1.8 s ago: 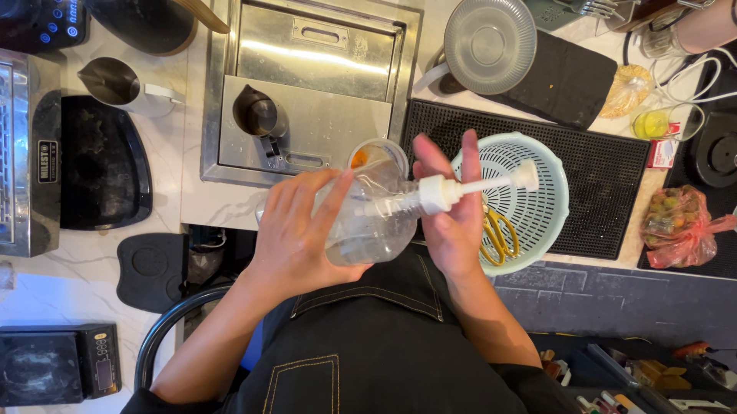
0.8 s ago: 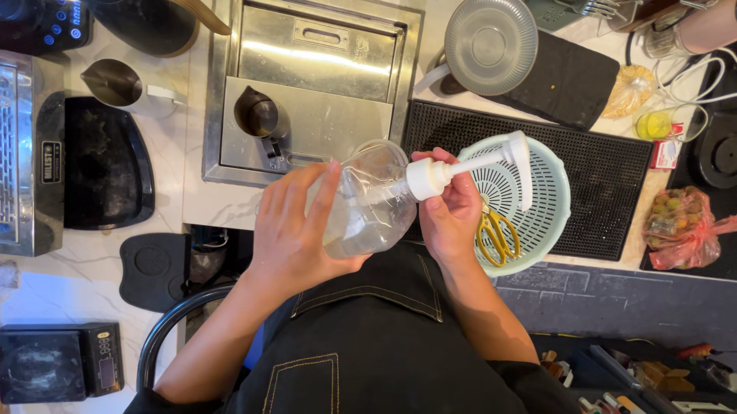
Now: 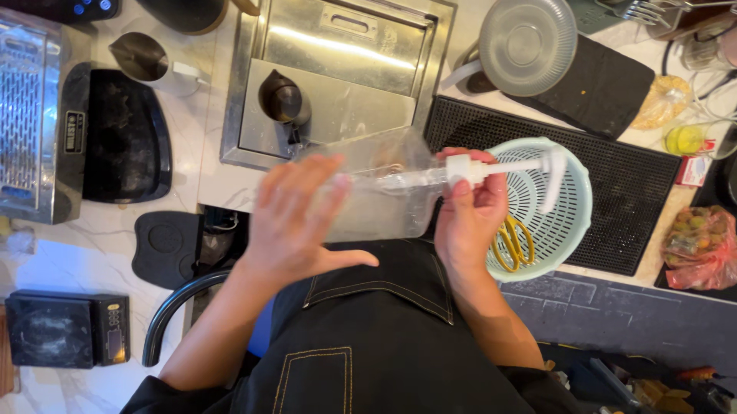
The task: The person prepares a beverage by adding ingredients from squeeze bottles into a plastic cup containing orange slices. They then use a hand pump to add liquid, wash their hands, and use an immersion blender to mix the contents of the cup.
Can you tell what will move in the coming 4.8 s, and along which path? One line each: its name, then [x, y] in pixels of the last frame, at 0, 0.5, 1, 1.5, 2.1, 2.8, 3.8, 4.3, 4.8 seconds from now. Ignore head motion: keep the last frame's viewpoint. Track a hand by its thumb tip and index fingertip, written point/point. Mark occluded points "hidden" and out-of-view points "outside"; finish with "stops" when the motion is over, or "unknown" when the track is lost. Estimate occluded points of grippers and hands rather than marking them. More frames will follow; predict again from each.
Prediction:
clear plastic bottle: [359, 190] [381, 203] [377, 192] [385, 199] [363, 209] [313, 209] [328, 204] [330, 209] [341, 208]
white pump dispenser with tube: [463, 171] [500, 189] [510, 172] [497, 197] [441, 222] [354, 190] [410, 177] [419, 180] [433, 178]
left hand: [376, 250]/[343, 169] [316, 257]/[324, 144] [315, 242]/[316, 146] [338, 253]/[311, 145] [337, 244]/[291, 168] [291, 248]/[253, 192] [304, 246]/[260, 185] [309, 252]/[267, 191] [313, 259]/[278, 186]
right hand: [457, 181]/[470, 156] [497, 214]/[512, 167] [513, 193]/[521, 155] [492, 233]/[529, 162] [439, 253]/[468, 176] [417, 211]/[430, 172] [399, 184]/[412, 184] [399, 176]/[419, 191] [421, 179]/[435, 191]

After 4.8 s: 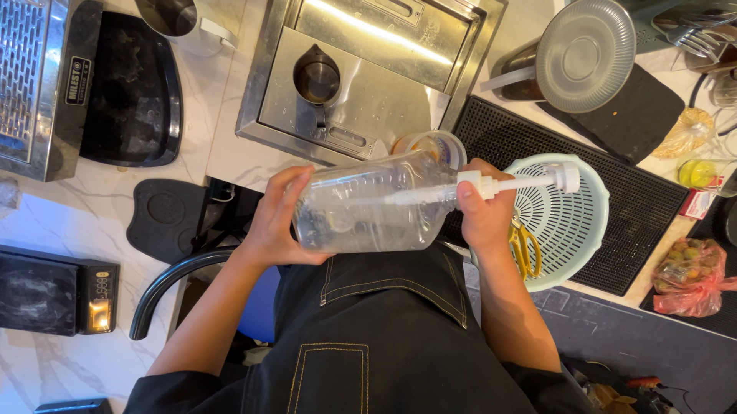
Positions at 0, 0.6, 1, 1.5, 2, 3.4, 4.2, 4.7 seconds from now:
clear plastic bottle: [371, 205] [413, 197] [382, 206] [341, 208] [350, 200] [387, 192] [412, 210] [407, 207]
white pump dispenser with tube: [473, 187] [513, 217] [445, 218] [393, 220] [397, 193] [485, 198] stops
left hand: [330, 252]/[308, 173] [368, 231]/[350, 148] [377, 239]/[337, 173] [328, 235]/[305, 177] [340, 230]/[314, 172] [388, 227]/[383, 184] [381, 258]/[398, 155] [377, 254]/[390, 151]
right hand: [465, 188]/[469, 199] [486, 220]/[512, 203] [418, 222]/[451, 216] [455, 215]/[424, 172] [398, 116]/[373, 76] [466, 196]/[471, 205] [485, 218]/[508, 158] [494, 221]/[516, 154]

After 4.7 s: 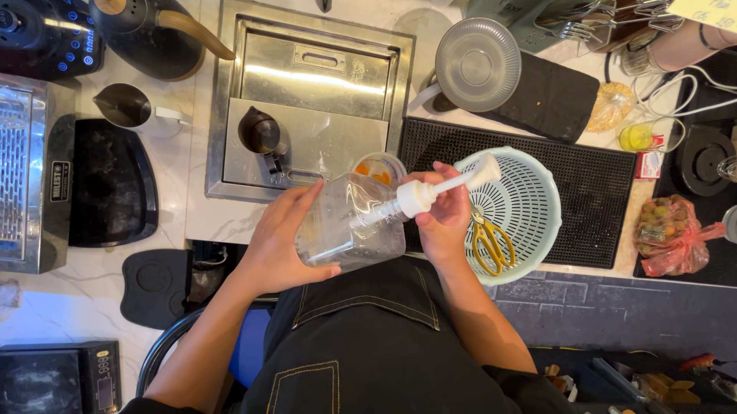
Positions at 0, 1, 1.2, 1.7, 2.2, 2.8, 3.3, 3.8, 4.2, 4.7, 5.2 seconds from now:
clear plastic bottle: [349, 223] [336, 215] [321, 218] [300, 214] [302, 210] [298, 205] [297, 202] [297, 200] stops
white pump dispenser with tube: [416, 198] [411, 186] [451, 179] [535, 175] [535, 176] [522, 174] [517, 175] stops
left hand: [334, 271]/[320, 178] [326, 263]/[307, 173] [314, 264]/[299, 177] [303, 255]/[290, 176] [304, 245]/[304, 172] [299, 240]/[307, 168] [296, 238]/[311, 164] [295, 237]/[316, 164] [296, 235]/[321, 164] [297, 229]/[326, 164] [301, 221]/[329, 163]
right hand: [420, 217]/[434, 157] [399, 196]/[415, 167] [438, 186]/[453, 159] [521, 172]/[541, 159] [521, 172]/[543, 160] [507, 173]/[530, 159] [502, 174]/[524, 159] stops

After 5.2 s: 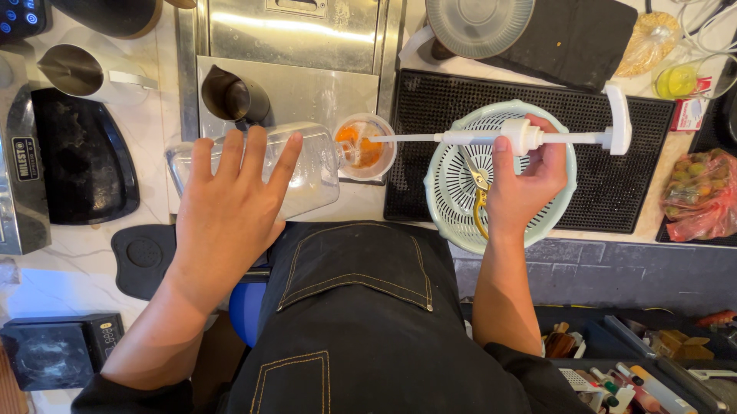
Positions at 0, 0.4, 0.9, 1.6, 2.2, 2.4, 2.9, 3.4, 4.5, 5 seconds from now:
clear plastic bottle: [263, 171] [265, 171] [269, 171] [265, 171] [272, 187] [289, 187] [293, 193] [314, 189] [332, 174] [335, 173]
white pump dispenser with tube: [519, 137] [519, 136] [518, 137] [519, 139] [525, 138] [543, 137] [531, 144] [392, 162] [433, 143] [425, 139]
left hand: [268, 199]/[291, 132] [272, 200]/[298, 132] [273, 201]/[301, 134] [271, 203]/[297, 133] [276, 228]/[266, 154] [291, 228]/[261, 158] [298, 233]/[258, 163] [316, 234]/[275, 156] [332, 226]/[292, 133] [335, 222]/[293, 132]
right hand: [500, 135]/[528, 118] [499, 135]/[526, 117] [497, 135]/[526, 117] [500, 136]/[526, 118] [507, 138]/[534, 121] [525, 135]/[555, 118] [508, 150]/[540, 121] [397, 184]/[400, 134] [472, 169]/[476, 106] [474, 166]/[472, 98]

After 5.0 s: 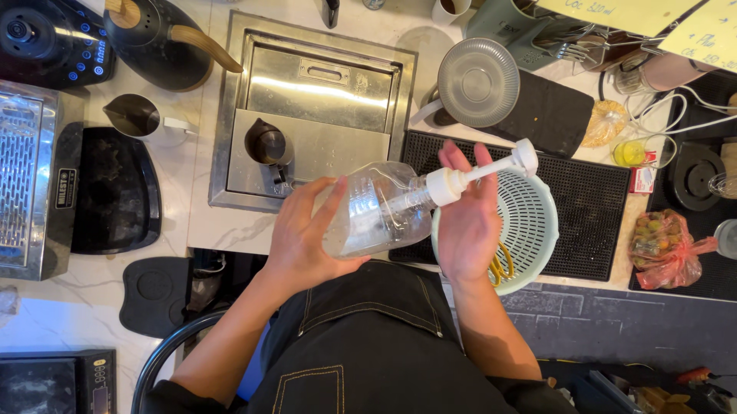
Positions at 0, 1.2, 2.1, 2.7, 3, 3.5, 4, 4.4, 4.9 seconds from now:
clear plastic bottle: [368, 210] [374, 216] [258, 18] [278, 1] outside outside hidden hidden hidden
left hand: [360, 255]/[340, 175] [360, 262]/[352, 169] [279, 51]/outside [297, 8]/outside [284, 93]/[269, 58] [472, 304]/[480, 276] outside outside outside
right hand: [487, 208]/[481, 157] [462, 200]/[437, 163] [434, 163]/[449, 126] [446, 195]/[454, 168] [471, 197]/[452, 174] [612, 282]/[559, 246] outside outside outside

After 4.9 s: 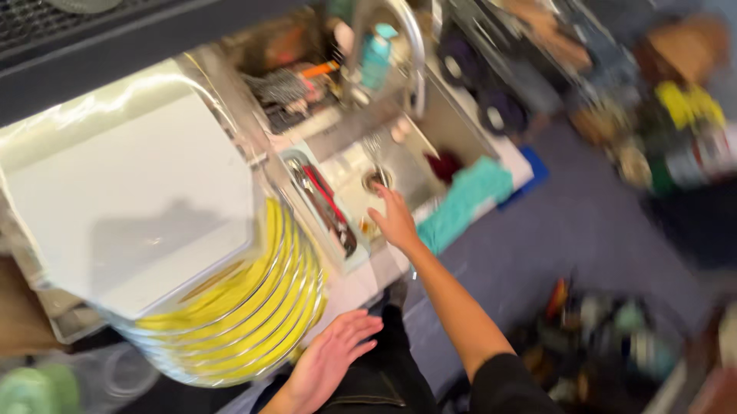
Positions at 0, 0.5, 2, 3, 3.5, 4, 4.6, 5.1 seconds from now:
left hand: [335, 322]/[366, 309] [397, 179]/[396, 172] [406, 122]/[392, 114] [418, 127]/[410, 118] [445, 159]/[439, 153] [418, 235]/[410, 224] outside outside
right hand: [373, 210]/[378, 182] [378, 138]/[364, 110] [381, 143]/[379, 143] [394, 72]/[379, 78] [438, 163]/[425, 163] [434, 206]/[423, 205] outside outside

